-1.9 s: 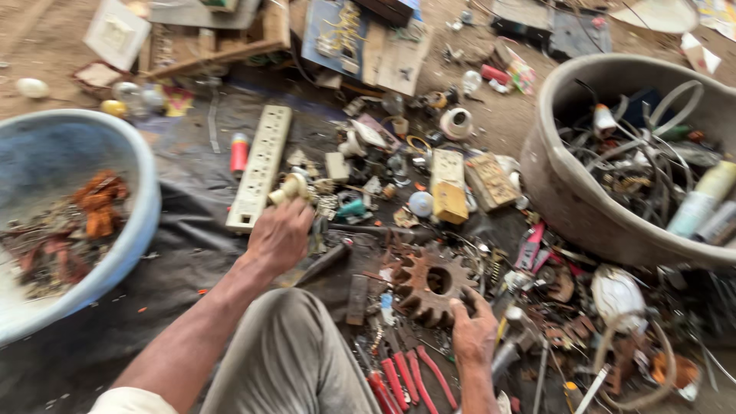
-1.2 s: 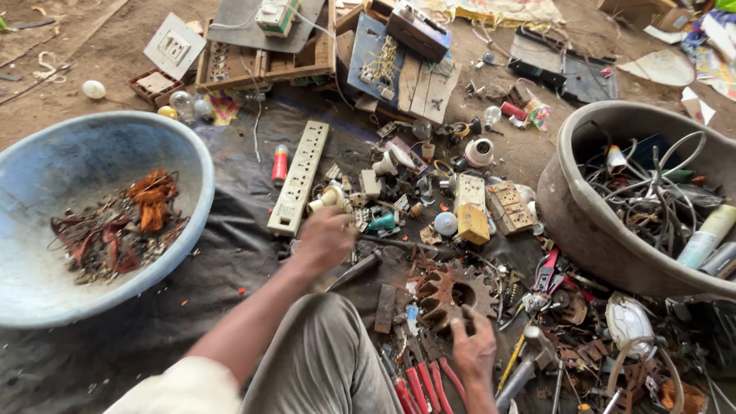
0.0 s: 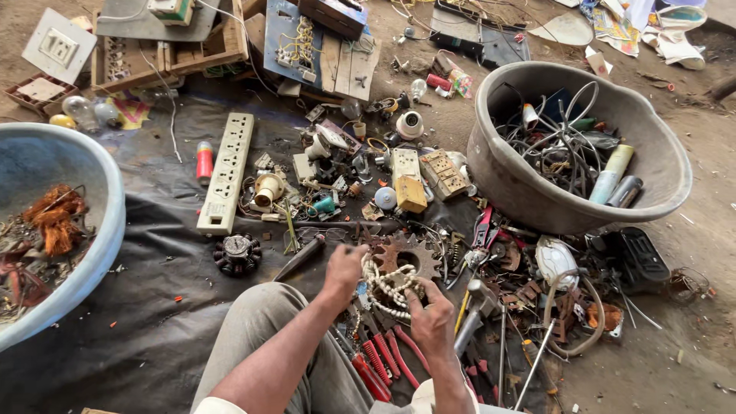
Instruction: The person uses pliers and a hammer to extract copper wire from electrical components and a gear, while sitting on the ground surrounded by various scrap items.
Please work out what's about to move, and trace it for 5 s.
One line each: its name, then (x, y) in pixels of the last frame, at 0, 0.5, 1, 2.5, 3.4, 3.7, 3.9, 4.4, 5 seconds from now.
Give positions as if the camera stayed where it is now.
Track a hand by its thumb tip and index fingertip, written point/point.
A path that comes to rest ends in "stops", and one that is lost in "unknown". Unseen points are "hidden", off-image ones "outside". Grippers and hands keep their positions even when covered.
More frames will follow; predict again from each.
red-handled pliers: (394, 340) (394, 340) (394, 340) (387, 342) (401, 306) (387, 321) (388, 319) (392, 321) (410, 320)
metal component with white beaded wires: (392, 285) (412, 283) (389, 300) (385, 262) (371, 264) (379, 255) (381, 256) (385, 261) (371, 262)
left hand: (367, 244)/(363, 252) (396, 282)/(401, 277) (398, 271)/(398, 269) (379, 257)/(382, 260) (377, 249)/(380, 248) (382, 255)/(385, 255) (380, 257)/(380, 256) (370, 265)/(381, 259) (367, 258)/(360, 247)
right hand: (409, 289)/(413, 276) (414, 284)/(415, 271) (376, 317)/(376, 309) (384, 348)/(395, 338) (390, 337)/(392, 334) (383, 342)/(383, 330) (384, 340)/(385, 328) (375, 319)/(379, 332) (393, 319)/(396, 331)

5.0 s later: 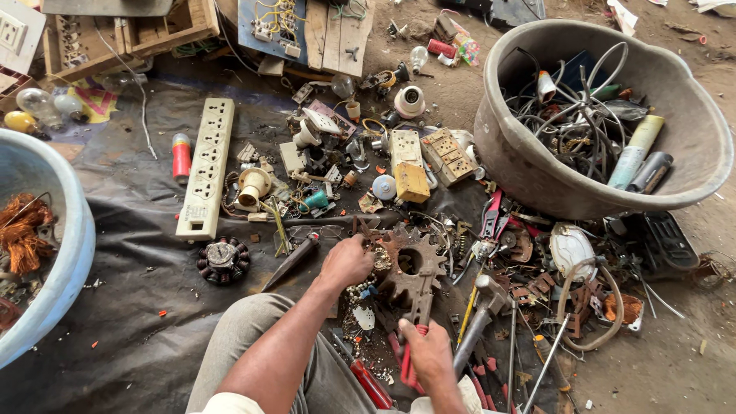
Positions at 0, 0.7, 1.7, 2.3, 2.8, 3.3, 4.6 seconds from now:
red-handled pliers: (417, 323) (397, 336) (397, 336) (390, 337) (407, 287) (382, 298) (380, 296)
metal component with white beaded wires: (374, 260) (409, 294) (397, 283) (366, 262) (377, 248) (384, 246) (383, 244)
left hand: (369, 257)/(361, 243) (396, 294)/(399, 291) (404, 286)/(408, 265) (379, 235)/(381, 236) (388, 234)/(391, 226) (393, 233)/(390, 235) (393, 234)/(385, 235)
right hand: (400, 323)/(403, 335) (436, 284)/(431, 282) (403, 292)/(399, 285) (389, 349)/(401, 347) (395, 327)/(393, 301) (375, 330)/(366, 301) (369, 328)/(363, 309)

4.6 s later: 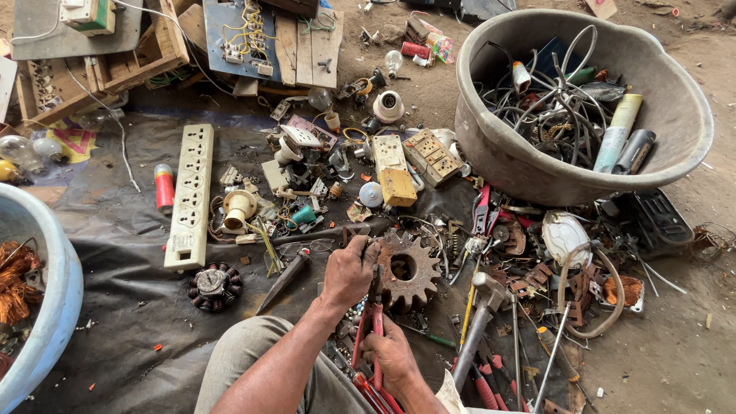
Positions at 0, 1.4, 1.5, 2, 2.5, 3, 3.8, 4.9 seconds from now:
metal component with white beaded wires: (369, 255) (354, 255) (353, 255) (364, 260) (366, 260) (355, 258) (368, 260) (365, 255)
left hand: (378, 244)/(372, 246) (335, 230)/(349, 241) (329, 228)/(343, 233) (362, 232)/(365, 245) (362, 235)/(367, 247) (348, 239)/(354, 250) (375, 237)/(374, 245) (375, 246)/(367, 251)
right hand: (365, 343)/(358, 323) (365, 321)/(357, 332) (365, 321)/(357, 334) (363, 321)/(354, 320) (366, 320)/(354, 315) (348, 331)/(357, 349) (369, 335)/(363, 332) (359, 327)/(360, 342)

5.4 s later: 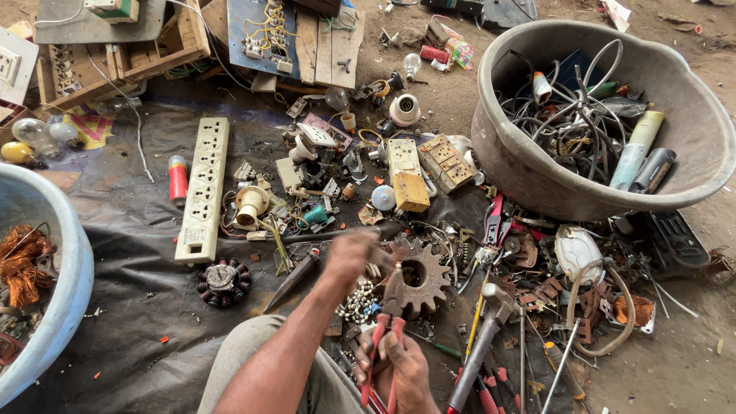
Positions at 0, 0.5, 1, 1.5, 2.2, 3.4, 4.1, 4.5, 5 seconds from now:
metal component with white beaded wires: (373, 262) (373, 252) (382, 257) (382, 258) (373, 250) (359, 255) (384, 251) stops
left hand: (371, 230)/(378, 246) (372, 230)/(379, 238) (391, 243)/(390, 245) (395, 249)/(392, 248) (375, 232)/(380, 235) (362, 235)/(365, 236) (394, 248)/(400, 242) (392, 251)/(397, 245) (387, 241)/(389, 235)
right hand: (398, 335)/(385, 351) (369, 338)/(365, 342) (379, 330)/(367, 327) (376, 323)/(371, 341) (376, 334)/(366, 337) (367, 339)/(370, 345) (378, 328)/(367, 327) (375, 331)/(367, 331) (365, 334)/(370, 335)

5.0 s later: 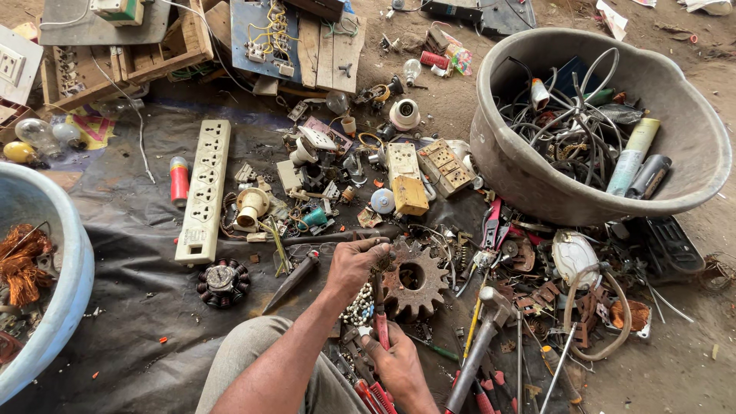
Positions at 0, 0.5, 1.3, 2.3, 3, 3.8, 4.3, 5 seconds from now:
red-handled pliers: (381, 316) (379, 316) (352, 353) (384, 316) (383, 318) (380, 325) (390, 316) (397, 318)
metal component with white beaded wires: (383, 260) (378, 256) (345, 242) (387, 258) (379, 250) (368, 241) (389, 260) (390, 256)
left hand: (387, 245)/(389, 239) (382, 242)/(383, 242) (331, 207)/(339, 209) (398, 254)/(397, 255) (384, 238)/(389, 241) (368, 225)/(368, 226) (393, 261)/(395, 256) (383, 249)/(383, 243)
right hand: (364, 339)/(370, 339) (364, 338)/(373, 343) (341, 377)/(347, 366) (390, 335)/(372, 330) (391, 331)/(376, 341) (378, 354)/(367, 346) (401, 348)/(381, 340) (415, 344)/(391, 324)

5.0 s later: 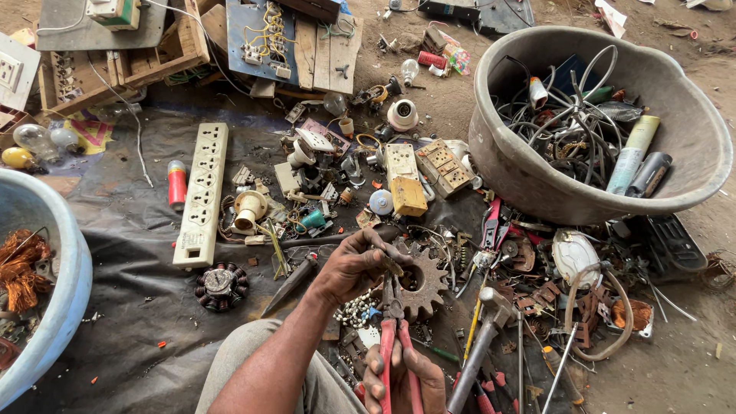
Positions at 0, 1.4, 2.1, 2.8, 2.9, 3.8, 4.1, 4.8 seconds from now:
red-handled pliers: (393, 322) (373, 325) (379, 325) (381, 324) (382, 323) (382, 327) (370, 332) (382, 336)
metal component with white beaded wires: (385, 260) (376, 262) (372, 258) (383, 262) (383, 261) (387, 274) (368, 273) (342, 234)
left hand: (379, 253)/(378, 247) (379, 244)/(374, 243) (380, 242)/(374, 240) (385, 247)/(379, 245) (382, 247)/(377, 245) (387, 258)/(385, 254) (363, 245)/(365, 245) (336, 211)/(342, 217)
right hand: (412, 348)/(387, 328) (383, 370)/(357, 343) (387, 378)/(370, 354) (388, 378)/(385, 361) (384, 376)/(384, 360) (387, 377)/(384, 358) (373, 378)/(365, 363) (387, 380)/(369, 355)

